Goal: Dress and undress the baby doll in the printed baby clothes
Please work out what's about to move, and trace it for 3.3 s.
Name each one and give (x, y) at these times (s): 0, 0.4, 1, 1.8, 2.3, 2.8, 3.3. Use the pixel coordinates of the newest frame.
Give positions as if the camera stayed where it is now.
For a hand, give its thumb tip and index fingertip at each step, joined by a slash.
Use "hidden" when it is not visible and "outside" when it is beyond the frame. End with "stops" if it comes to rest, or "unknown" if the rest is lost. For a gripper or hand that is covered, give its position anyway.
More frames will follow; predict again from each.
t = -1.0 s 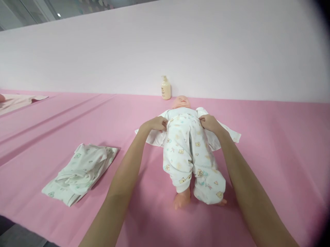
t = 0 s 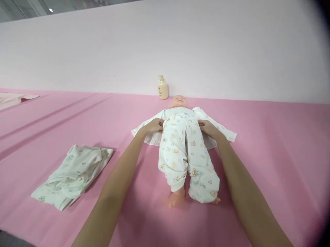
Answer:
baby doll in printed pants: (184, 145) (184, 145) (184, 145) (184, 144) (185, 159) stops
white baby shirt: (182, 122) (182, 122) (182, 122) (182, 123) (185, 131) stops
left hand: (162, 130)/(165, 130) (161, 126)/(162, 128) (163, 125)/(165, 126) (160, 128)/(154, 119) unknown
right hand: (196, 128)/(195, 127) (200, 128)/(196, 128) (199, 125)/(196, 125) (205, 122)/(210, 120) (214, 135)/(217, 133) (210, 128)/(213, 126) (209, 106)/(208, 104)

